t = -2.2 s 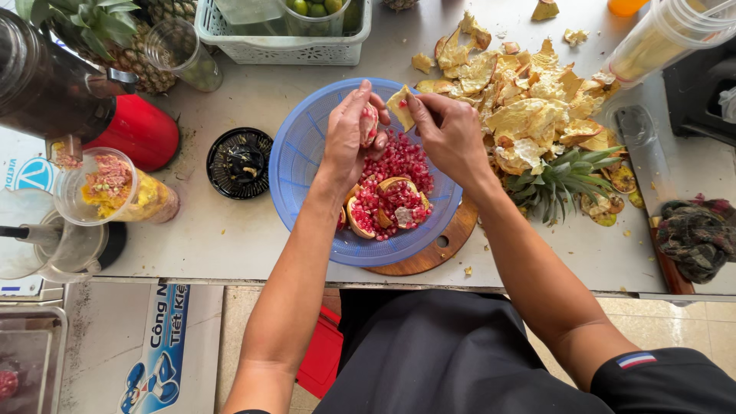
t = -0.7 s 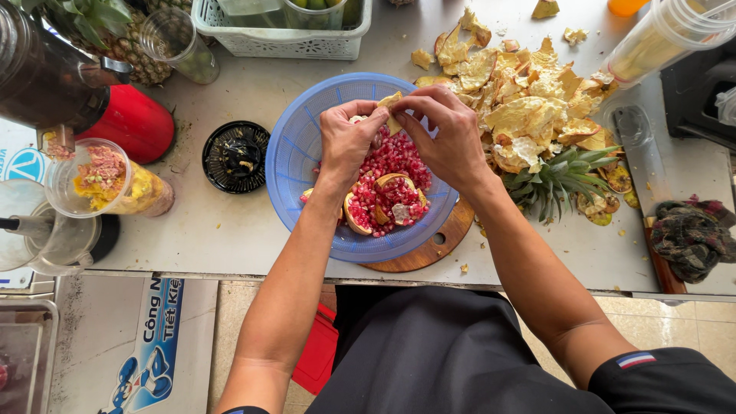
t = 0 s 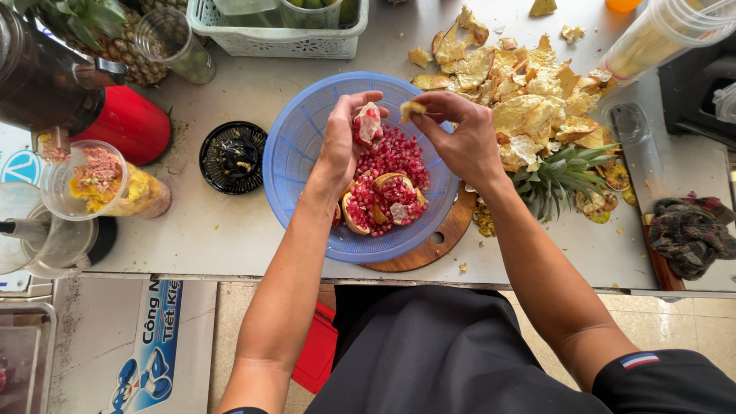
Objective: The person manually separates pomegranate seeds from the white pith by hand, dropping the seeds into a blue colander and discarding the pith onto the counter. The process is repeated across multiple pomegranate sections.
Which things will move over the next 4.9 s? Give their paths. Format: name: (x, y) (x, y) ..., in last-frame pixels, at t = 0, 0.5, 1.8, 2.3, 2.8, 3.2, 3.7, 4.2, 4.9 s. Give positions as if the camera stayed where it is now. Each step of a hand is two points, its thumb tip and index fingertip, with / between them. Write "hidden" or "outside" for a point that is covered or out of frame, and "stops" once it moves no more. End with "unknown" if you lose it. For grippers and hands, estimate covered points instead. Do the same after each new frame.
small pomegranate section: (368, 123) (383, 121) (382, 125) (374, 117) (378, 114) (376, 119) (377, 111) (385, 109) (379, 107)
left hand: (358, 97)/(380, 93) (378, 115)/(391, 100) (389, 127)/(395, 117) (380, 117)/(383, 99) (386, 121)/(382, 95) (393, 128)/(373, 84) (392, 124)/(376, 81) (382, 115)/(381, 89) (373, 113)/(374, 96)
right hand: (417, 121)/(415, 103) (401, 120)/(400, 105) (407, 104)/(408, 106) (411, 105)/(404, 95) (414, 100)/(413, 102) (388, 117)/(389, 109) (412, 101)/(414, 99) (449, 80)/(451, 72) (422, 100)/(422, 93)

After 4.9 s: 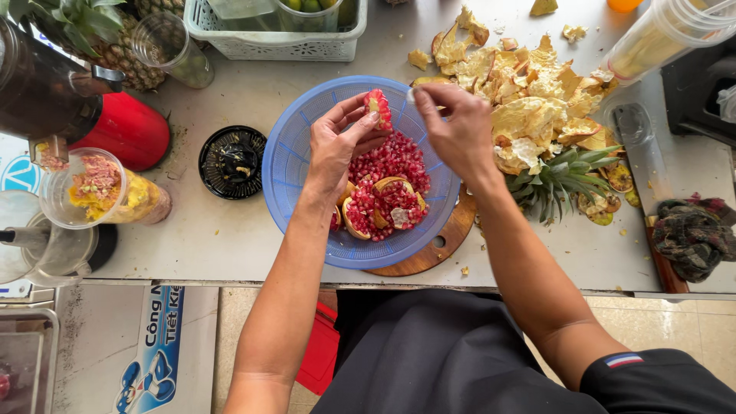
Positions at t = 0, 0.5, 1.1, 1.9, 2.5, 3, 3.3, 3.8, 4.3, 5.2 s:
small pomegranate section: (377, 109) (358, 100) (368, 103) (369, 107) (359, 109) (365, 111) (372, 117) stops
left hand: (372, 115)/(372, 98) (353, 105)/(352, 90) (360, 105)/(360, 90) (365, 115)/(362, 95) (345, 103)/(360, 103) (359, 104)/(362, 91) (359, 102)/(364, 86) (367, 108)/(370, 91) (369, 111)/(370, 93) (366, 109)/(364, 94)
right hand: (420, 101)/(420, 94) (396, 127)/(396, 126) (447, 69)/(447, 60) (378, 102)/(368, 92) (372, 113)/(370, 103) (384, 101)/(374, 111) (384, 102)/(376, 115) stops

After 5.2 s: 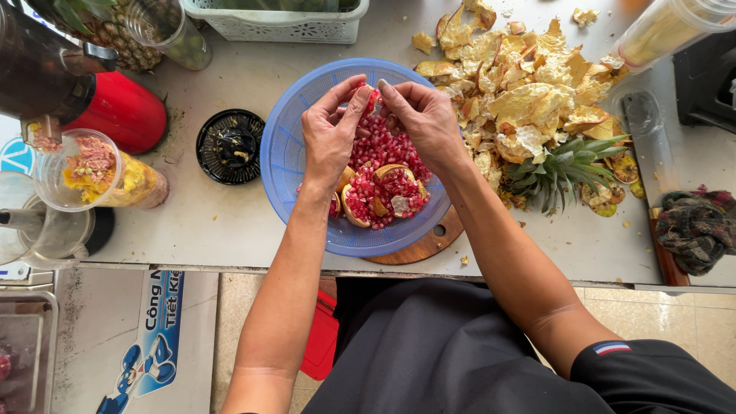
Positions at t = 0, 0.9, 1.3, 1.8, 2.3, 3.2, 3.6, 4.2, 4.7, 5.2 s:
small pomegranate section: (371, 101) (369, 99) (362, 102) (349, 113) (350, 116) (371, 107) (368, 91) (364, 87) (362, 93) (361, 97)
left hand: (366, 94)/(364, 77) (363, 93)/(363, 76) (354, 90)/(358, 78) (373, 102)/(374, 92) (378, 104)/(375, 93) (377, 116)/(374, 87) (369, 103)/(369, 86) (371, 99)/(365, 84) (366, 102)/(365, 92) (366, 104)/(360, 90)
right hand: (386, 89)/(379, 104) (387, 89)/(380, 102) (390, 87)/(382, 102) (385, 88)/(379, 109) (385, 88)/(378, 102) (387, 95)/(381, 75) (379, 93)/(377, 77) (378, 88)/(377, 75) (377, 94)/(372, 82) (395, 83)/(382, 82)

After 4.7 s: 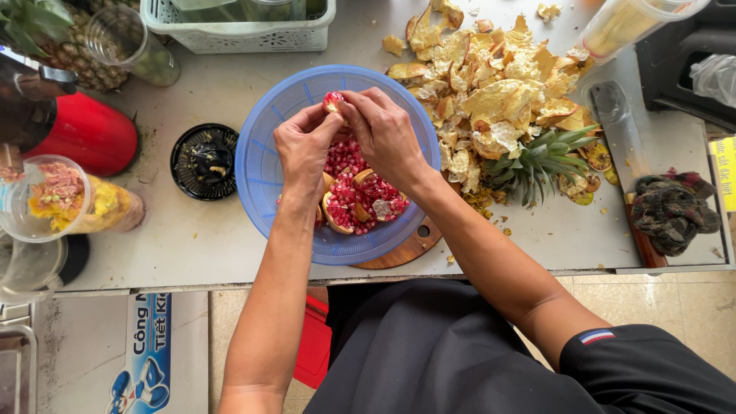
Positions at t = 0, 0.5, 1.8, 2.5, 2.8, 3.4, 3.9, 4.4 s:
small pomegranate section: (333, 103) (333, 107) (353, 116) (346, 104) (345, 105) (348, 109) (345, 116) (351, 119)
left hand: (339, 112)/(338, 102) (339, 114)/(332, 100) (343, 116)/(351, 102) (336, 114)/(327, 86) (343, 114)/(338, 96) (343, 117)/(340, 98) (332, 112)/(335, 96) (342, 116)/(343, 104)
right hand: (347, 105)/(342, 92) (365, 93)/(353, 92) (364, 92)/(353, 96) (357, 101)/(350, 85) (351, 103)/(351, 85) (358, 97)/(351, 84) (354, 102)/(350, 88) (360, 97)/(350, 98)

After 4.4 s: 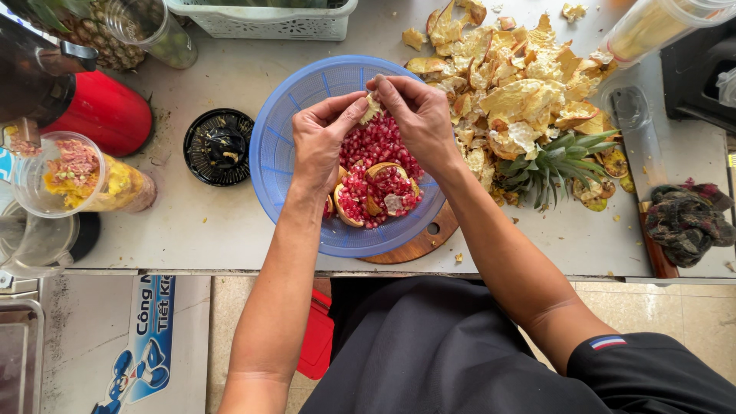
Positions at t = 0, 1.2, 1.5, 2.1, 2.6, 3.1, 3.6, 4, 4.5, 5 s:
small pomegranate section: (370, 108) (362, 97) (362, 97) (358, 93) (361, 95) (429, 59) hidden hidden hidden hidden
left hand: (362, 105)/(363, 92) (359, 102)/(363, 92) (355, 100)/(361, 91) (349, 95)/(353, 87) (354, 97)/(356, 86) (349, 90)/(355, 85) (355, 122)/(354, 115) stops
right hand: (381, 85)/(370, 86) (378, 91)/(373, 90) (377, 95)/(369, 90) (374, 104)/(365, 85) (378, 108)/(368, 84) (445, 62)/(443, 48) (372, 195)/(373, 168) (372, 180)/(388, 175) (381, 189)/(374, 170) (381, 191)/(378, 163)

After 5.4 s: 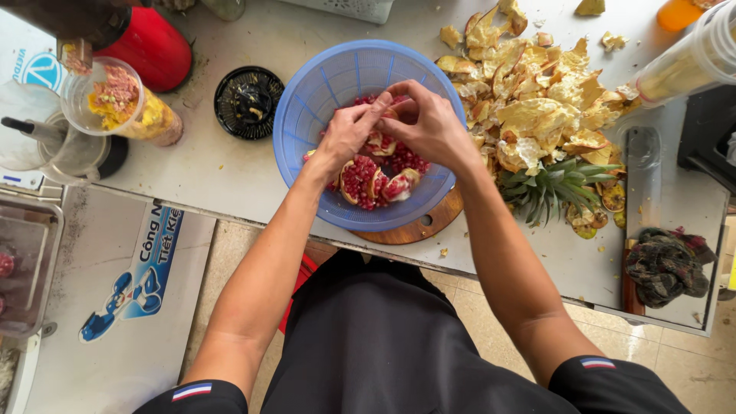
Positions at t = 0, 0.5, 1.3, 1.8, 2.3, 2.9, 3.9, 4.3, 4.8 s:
large pomegranate section with rind: (383, 133) (370, 104) (343, 92) (353, 93) (358, 97) (375, 101) (378, 94) (378, 96) (379, 86)
left hand: (384, 98)/(391, 121) (349, 71)/(372, 94) (332, 56)/(339, 71) (329, 49)/(337, 79) (347, 46)/(355, 83) (344, 56)/(359, 79) (365, 81)/(377, 73) (368, 92)/(380, 86) (360, 85)/(371, 75)
right hand: (382, 123)/(389, 95) (388, 99)/(403, 71) (360, 62)/(355, 95) (375, 75)/(353, 83) (364, 85)/(356, 105) (405, 96)/(389, 92) (397, 87)/(393, 84) (379, 87)/(385, 86) (388, 87)/(389, 81)

